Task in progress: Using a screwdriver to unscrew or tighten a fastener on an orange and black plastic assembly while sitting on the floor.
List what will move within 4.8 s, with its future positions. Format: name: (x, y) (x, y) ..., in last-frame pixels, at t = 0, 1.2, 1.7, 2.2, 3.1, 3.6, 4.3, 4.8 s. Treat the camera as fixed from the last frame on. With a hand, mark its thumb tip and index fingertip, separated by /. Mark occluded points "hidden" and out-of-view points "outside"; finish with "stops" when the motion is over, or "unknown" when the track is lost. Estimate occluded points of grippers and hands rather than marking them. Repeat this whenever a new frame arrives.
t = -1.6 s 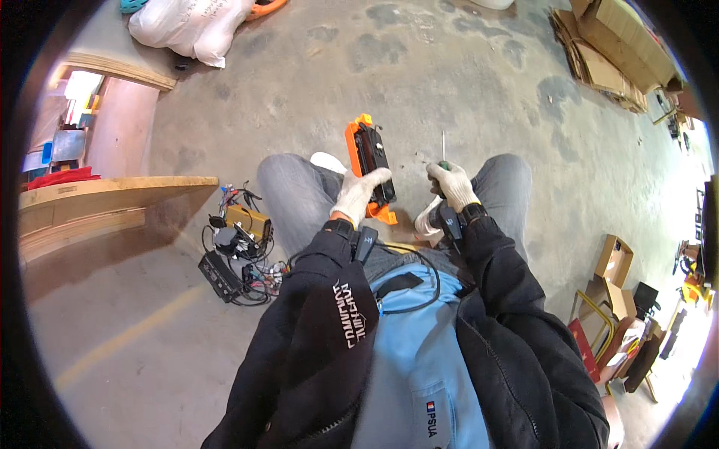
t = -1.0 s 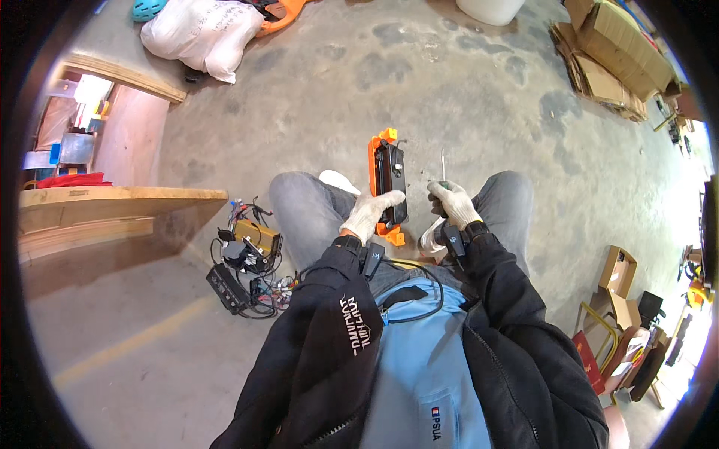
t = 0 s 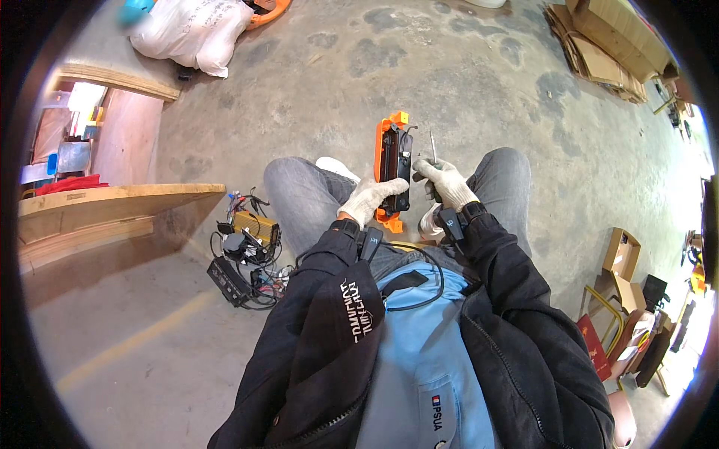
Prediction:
orange and black plastic assembly: (393, 167) (402, 173) (406, 178) (400, 188) (389, 183) (390, 174) (373, 190) (372, 195)
green-handled screwdriver: (435, 164) (433, 173) (434, 176) (429, 172) (462, 161) (567, 215) (528, 235) (491, 235)
left hand: (403, 185)/(401, 177) (413, 193)/(401, 168) (411, 201)/(410, 181) (411, 196)/(408, 174) (402, 186)/(393, 174) (404, 175)/(397, 164) (386, 186)/(374, 170) (387, 192)/(369, 174)
right hand: (417, 161)/(416, 170) (419, 155)/(415, 159) (421, 157)/(415, 157) (413, 166)/(409, 171) (463, 138)/(454, 143) (568, 203)/(564, 207) (532, 228)/(534, 231) (490, 228)/(493, 229)

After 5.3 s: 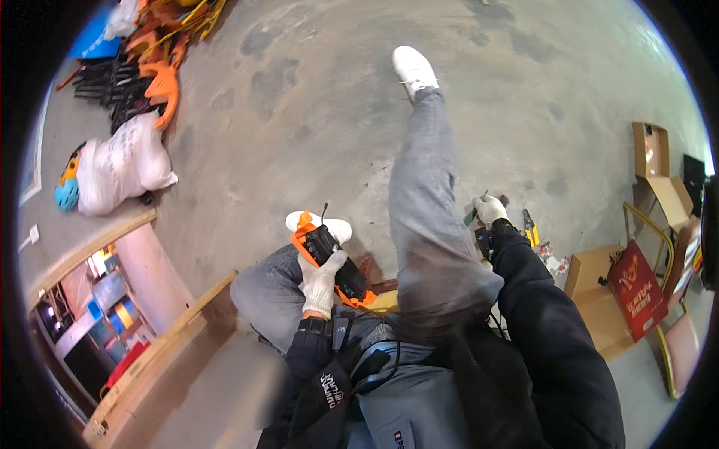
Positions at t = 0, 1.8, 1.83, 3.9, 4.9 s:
orange and black plastic assembly: (333, 260) (339, 251) (338, 250) (327, 214) (324, 257)
left hand: (341, 252)/(323, 240) (346, 245)/(315, 240) (345, 244)/(314, 238) (353, 230)/(320, 215) (335, 251)/(313, 235)
right hand: (473, 199)/(472, 206) (494, 162)/(492, 168) (495, 160)/(493, 165) unknown

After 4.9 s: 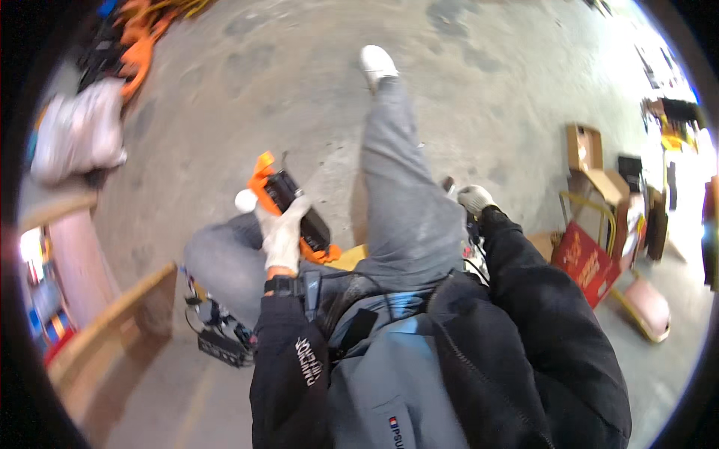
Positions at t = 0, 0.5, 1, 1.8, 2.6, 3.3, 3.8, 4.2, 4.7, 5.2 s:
orange and black plastic assembly: (292, 210) (291, 215) (290, 209) (282, 222) (287, 220) (288, 213) (277, 198) (254, 206) (257, 204) (260, 201)
black and red screwdriver: hidden hidden hidden (426, 222) (427, 225) (449, 223) (499, 142) (373, 143) (355, 206) (349, 204)
left hand: (306, 200)/(281, 188) (302, 203)/(282, 191) (302, 202)/(283, 186) (290, 212)/(269, 203) (293, 211)/(272, 200) (299, 205)/(278, 194) (296, 198)/(269, 174) (272, 204)/(240, 179) (276, 205)/(241, 180) (281, 205)/(244, 181)
right hand: (460, 197)/(460, 203) (477, 199)/(480, 204) (454, 205)/(454, 211) (432, 225)/(432, 221) (423, 229)/(425, 229) (439, 231)/(444, 227) (495, 141)/(497, 144) (397, 159)/(378, 137) (372, 217)/(358, 208) (365, 215)/(355, 209)

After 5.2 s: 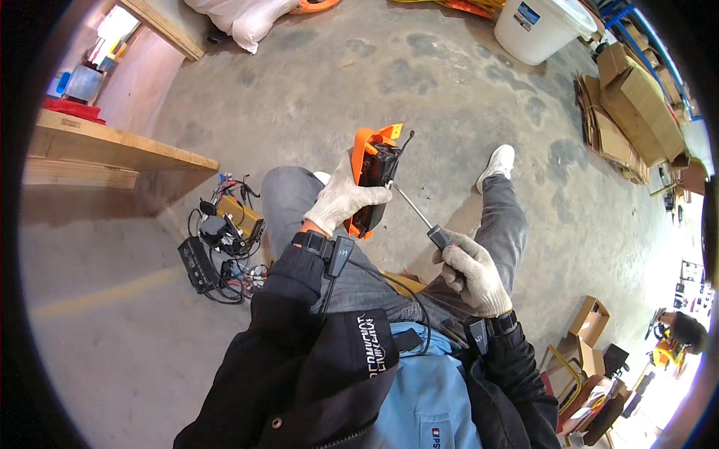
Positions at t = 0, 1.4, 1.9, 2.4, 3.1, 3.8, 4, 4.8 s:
orange and black plastic assembly: (373, 181) (367, 183) (364, 184) (358, 185) stops
black and red screwdriver: (438, 236) (434, 234) (432, 218) (426, 218) (426, 209) (428, 208) (428, 207) (428, 195)
left hand: (391, 196)/(370, 157) (384, 198)/(368, 162) (381, 196)/(363, 164) (374, 196)/(354, 167) (375, 189)/(354, 169) (378, 189)/(352, 167) (377, 190)/(354, 170) (378, 184)/(355, 168)
right hand: (448, 250)/(437, 242) (448, 243)/(435, 242) (443, 223)/(434, 229) (434, 220)/(426, 227) (451, 198)/(439, 214) (449, 198)/(436, 215) (442, 207)/(437, 217) (452, 197)/(442, 192)

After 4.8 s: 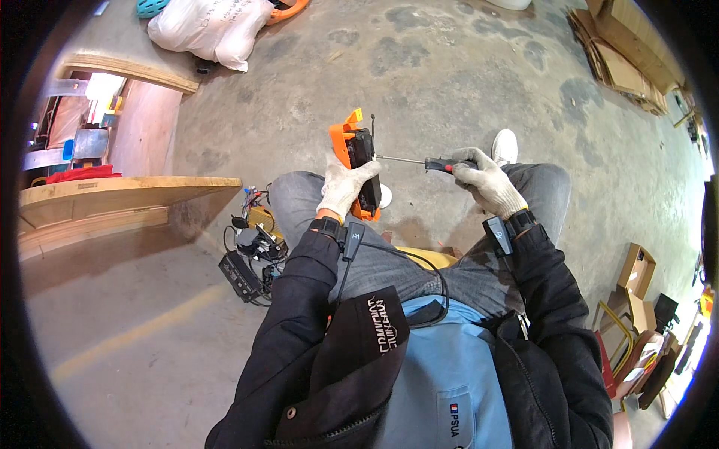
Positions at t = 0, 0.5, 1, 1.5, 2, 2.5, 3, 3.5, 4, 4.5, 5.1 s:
right hand: (456, 160)/(448, 158) (458, 155)/(450, 157) (459, 157)/(452, 163) (464, 151)/(454, 167) (461, 153)/(452, 163) (460, 156)/(456, 152) (463, 153)/(454, 151) (458, 159)/(454, 161) (459, 161)/(455, 161) (448, 178)/(446, 170) (450, 176)/(447, 174)

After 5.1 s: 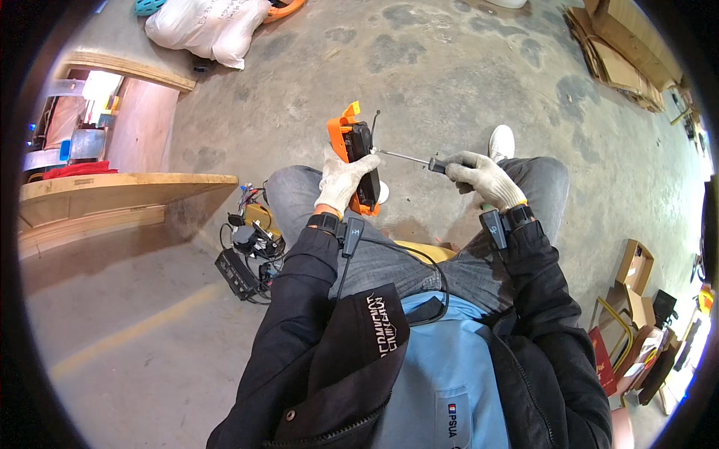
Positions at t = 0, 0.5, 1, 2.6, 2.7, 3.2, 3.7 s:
left hand: (376, 160)/(358, 148) (372, 154)/(363, 147) (374, 156)/(366, 150) (362, 144)/(361, 143) (362, 144)/(364, 143) (368, 147)/(367, 141) (366, 149)/(368, 144)

